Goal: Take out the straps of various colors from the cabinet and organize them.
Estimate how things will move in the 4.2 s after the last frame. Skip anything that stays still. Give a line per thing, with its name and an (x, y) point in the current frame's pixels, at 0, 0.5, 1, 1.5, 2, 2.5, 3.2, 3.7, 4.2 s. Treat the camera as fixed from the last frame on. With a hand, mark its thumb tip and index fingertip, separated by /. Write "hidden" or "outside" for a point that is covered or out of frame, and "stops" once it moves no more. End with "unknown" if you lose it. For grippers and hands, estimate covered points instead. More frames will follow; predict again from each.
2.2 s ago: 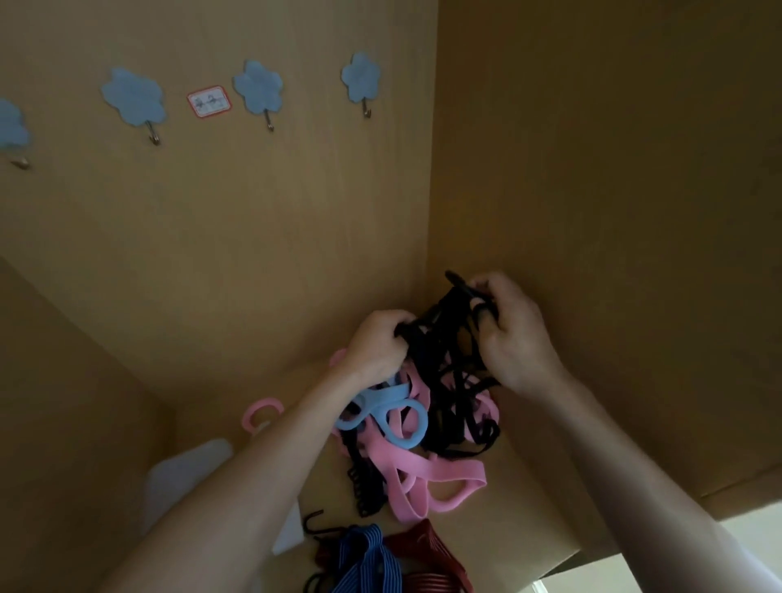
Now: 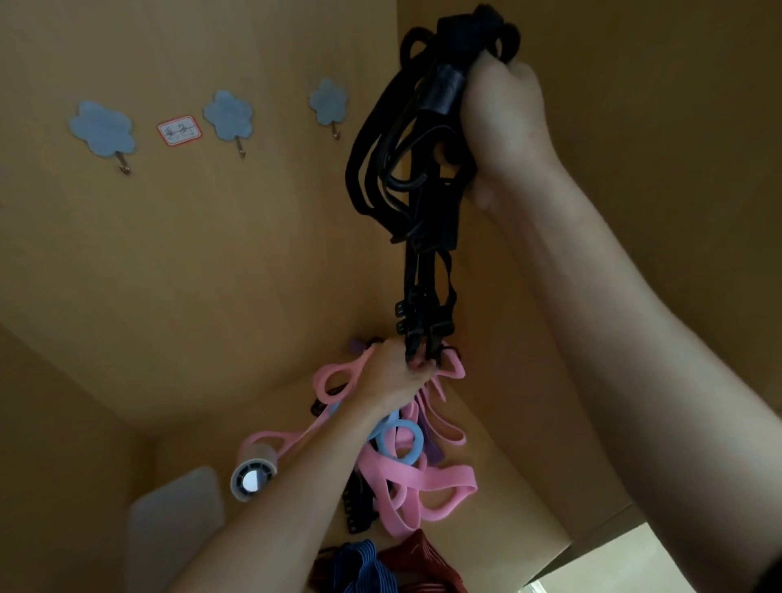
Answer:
bundle of black straps: (422, 159) (418, 263) (411, 287) (407, 266) (407, 275) (399, 262) (425, 288) (461, 290) (452, 325)
bunch of pink resistance bands: (409, 479) (409, 479) (395, 471) (383, 455) (384, 465) (386, 476) (388, 485) (410, 482) (423, 487)
left hand: (434, 361)/(425, 359) (393, 363)/(383, 367) (360, 305)/(369, 316) (393, 251)/(399, 239) (364, 294)/(369, 269) (374, 302)/(372, 269) (346, 316)/(347, 300) (368, 488)/(388, 469) (372, 489)/(411, 460)
right hand: (455, 68)/(455, 92) (431, 193)/(434, 212) (445, 252)/(443, 270) (401, 276)/(391, 260) (409, 273)/(390, 262) (393, 274)/(386, 264) (453, 282)/(443, 289) (470, 292)/(462, 285) (456, 324)/(446, 311)

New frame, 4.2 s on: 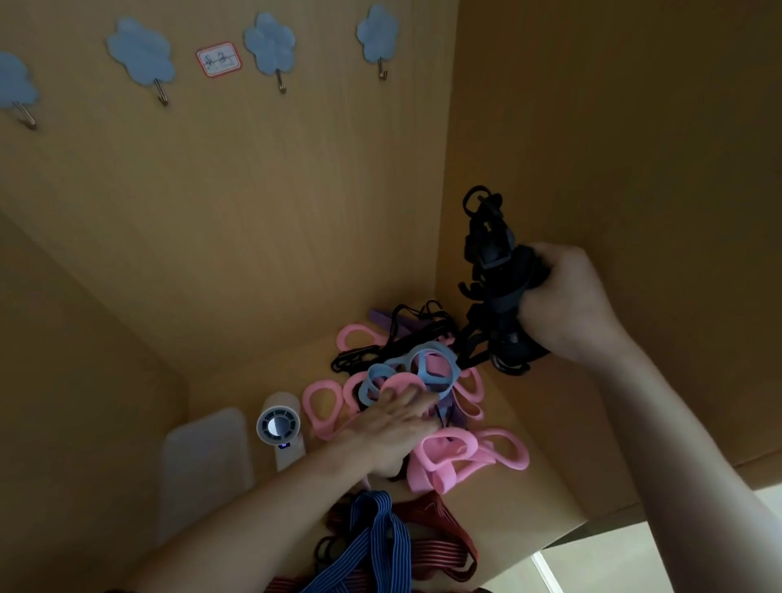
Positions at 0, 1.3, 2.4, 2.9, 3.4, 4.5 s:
bundle of black straps: (499, 287) (543, 330) (489, 346) (479, 438) (491, 453) (491, 453)
bunch of pink resistance bands: (442, 450) (424, 247) (395, 160) (372, 168) (378, 173) (377, 245)
purple striped strap: (452, 411) (452, 411) (452, 411) (452, 411) (452, 411) (491, 309)
left hand: (392, 445)/(433, 423) (408, 206)/(410, 187) (362, 104)/(365, 84) (347, 104)/(342, 81) (363, 109)/(347, 87) (346, 229)/(359, 210)
right hand: (499, 289)/(491, 273) (531, 323)/(526, 314) (474, 336)/(475, 341) (502, 442)/(492, 427) (486, 375)/(492, 377) (477, 290)/(485, 308)

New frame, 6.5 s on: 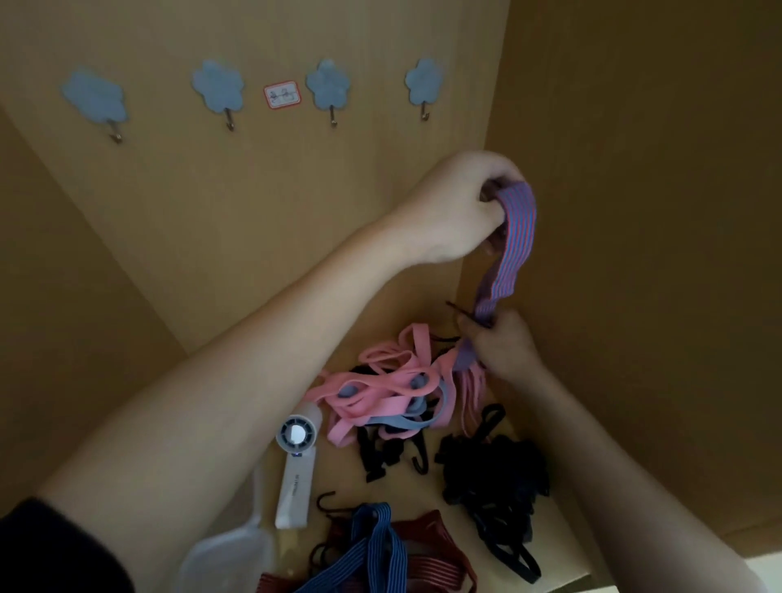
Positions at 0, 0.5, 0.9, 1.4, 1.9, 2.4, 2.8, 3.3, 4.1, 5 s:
bunch of pink resistance bands: (381, 385) (381, 385) (409, 386) (412, 399) (379, 402) (379, 402) (379, 402) (379, 402) (361, 384) (368, 370)
light blue resistance bands: (403, 416) (403, 416) (403, 416) (403, 416) (403, 416) (403, 416) (403, 416) (403, 416) (403, 416) (375, 275)
purple striped strap: (508, 251) (491, 235) (484, 240) (459, 325) (418, 400) outside (395, 551) (416, 572) (404, 550) (404, 550)
left hand: (482, 210)/(517, 209) (468, 370)/(456, 347) (432, 315)/(430, 331) (409, 353)/(407, 351) (376, 377)/(398, 367) (350, 544)/(351, 555) outside/(381, 491) outside/(416, 511) (375, 462)/(370, 441) (368, 353)/(366, 336)

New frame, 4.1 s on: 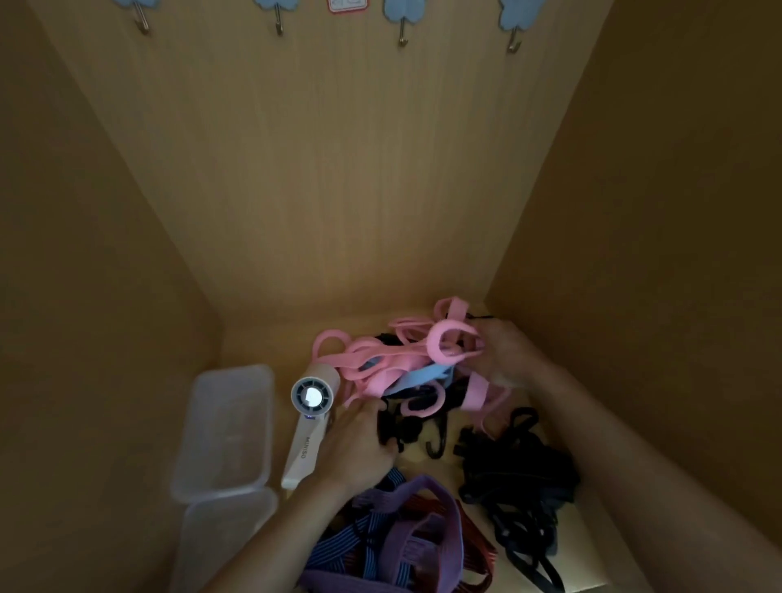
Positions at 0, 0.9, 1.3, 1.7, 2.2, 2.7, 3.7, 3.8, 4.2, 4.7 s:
bundle of black straps: (519, 479) (519, 479) (519, 479) (519, 479) (519, 479) (519, 479) (519, 479) (519, 479) (509, 477) (545, 516)
bunch of pink resistance bands: (397, 357) (405, 342) (395, 346) (412, 334) (406, 321) (400, 340) (416, 340) (411, 355) stops
light blue resistance bands: (415, 377) (424, 237) (431, 375) (431, 375) (458, 365) (500, 348) (414, 345) stops
black strap with hooks: (409, 423) (409, 423) (409, 423) (465, 348) (536, 249) (573, 185) (691, 275) (667, 329) (531, 443) hidden
left hand: (393, 436)/(390, 413) (399, 322)/(400, 304) (381, 300)/(388, 294) (419, 340)/(391, 292) (451, 366)/(431, 312) (470, 330)/(467, 337) (451, 348)/(448, 326) (469, 380)/(483, 368) (479, 419)/(488, 386) (520, 499)/(529, 446)
right hand: (471, 361)/(453, 334) (456, 197)/(450, 176) (396, 315)/(396, 269) (462, 365)/(468, 365) (547, 219)/(532, 233) (562, 122)/(564, 146) (628, 196)/(649, 231) (615, 263)/(631, 293) (541, 446)/(542, 454) (533, 437)/(524, 403)

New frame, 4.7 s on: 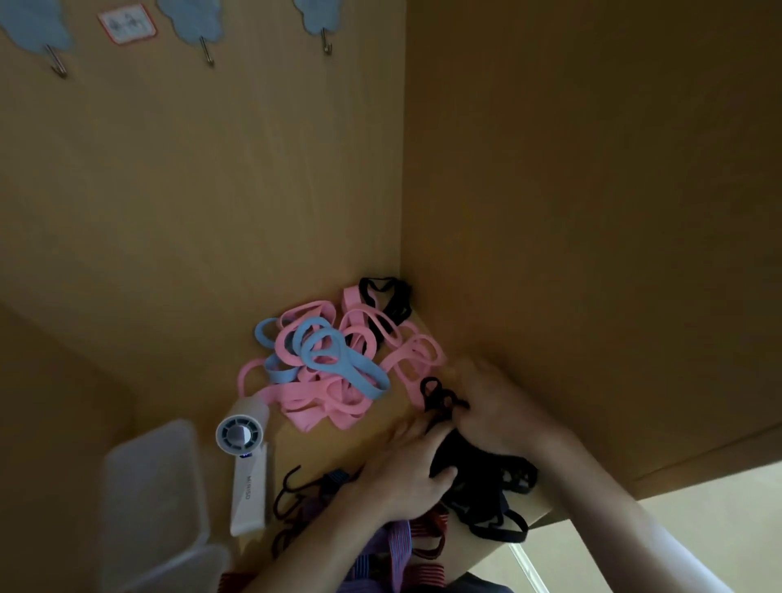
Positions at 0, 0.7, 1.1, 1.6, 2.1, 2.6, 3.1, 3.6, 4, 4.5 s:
bundle of black straps: (479, 471) (475, 449) (467, 461) (467, 461) (467, 461) (474, 466) (488, 465) (451, 454) (457, 445) (420, 391)
bunch of pink resistance bands: (332, 364) (332, 364) (332, 364) (338, 374) (343, 381) (343, 381) (343, 381) (343, 358) (345, 341) (348, 359)
light blue resistance bands: (328, 355) (328, 355) (328, 355) (328, 355) (328, 355) (328, 355) (328, 355) (328, 355) (322, 346) (359, 366)
black strap with hooks: (386, 301) (374, 300) (382, 284) (371, 230) (406, 289) (482, 434) hidden hidden hidden hidden
left hand: (456, 463)/(456, 412) (454, 470)/(455, 415) (424, 426)/(422, 396) (377, 298)/(322, 276) (432, 327)/(429, 314) (445, 471)/(458, 398) (474, 481)/(500, 432) (403, 406)/(431, 372) (409, 371)/(419, 357) (345, 340)/(341, 322)
right hand: (452, 404)/(441, 375) (383, 303)/(387, 301) (402, 256)/(395, 248) (418, 152)/(398, 155) (469, 260)/(455, 277) (513, 484)/(511, 432) (531, 461)/(524, 435) (455, 489)/(458, 439) (461, 489)/(465, 445) (419, 408)/(422, 375)

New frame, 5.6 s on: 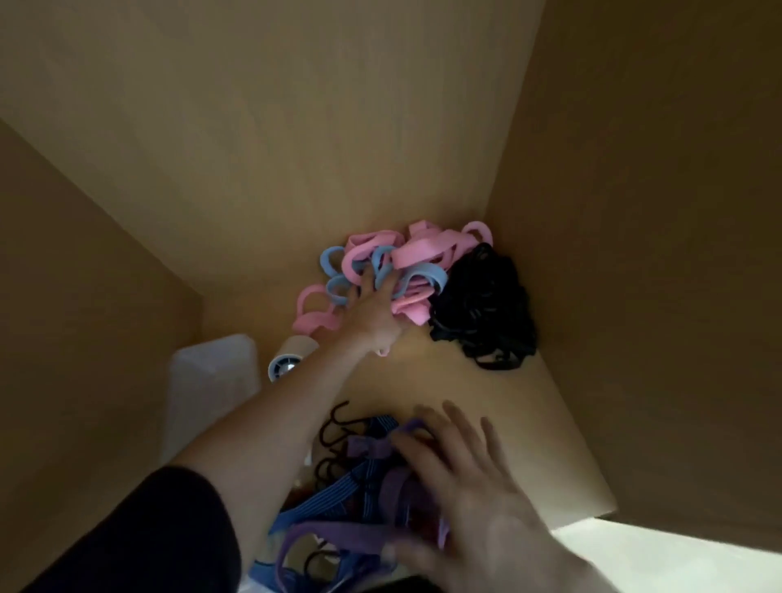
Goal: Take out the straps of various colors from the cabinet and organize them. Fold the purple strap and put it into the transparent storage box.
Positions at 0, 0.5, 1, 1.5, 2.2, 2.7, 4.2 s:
bunch of pink resistance bands: (401, 271) (395, 282) (386, 287) stops
purple striped strap: (379, 507) (419, 470) (447, 405) (444, 404) (456, 400) (447, 464) (368, 291)
blue striped strap: (336, 501) (375, 481) (430, 395) (427, 390) (412, 403) stops
red striped strap: hidden (514, 434) (548, 407) (552, 403) (526, 414) stops
left hand: (401, 317)/(390, 264) (395, 342)/(396, 305) (459, 444)/(406, 367) (440, 443)/(388, 357) (399, 447)/(398, 434) (420, 476)/(444, 479) (250, 381)/(239, 350)
right hand: (389, 522)/(395, 438) (437, 514)/(416, 446) (460, 442)/(451, 376) (462, 447)/(472, 372) (476, 460)/(486, 448) outside (440, 217)/(416, 216)

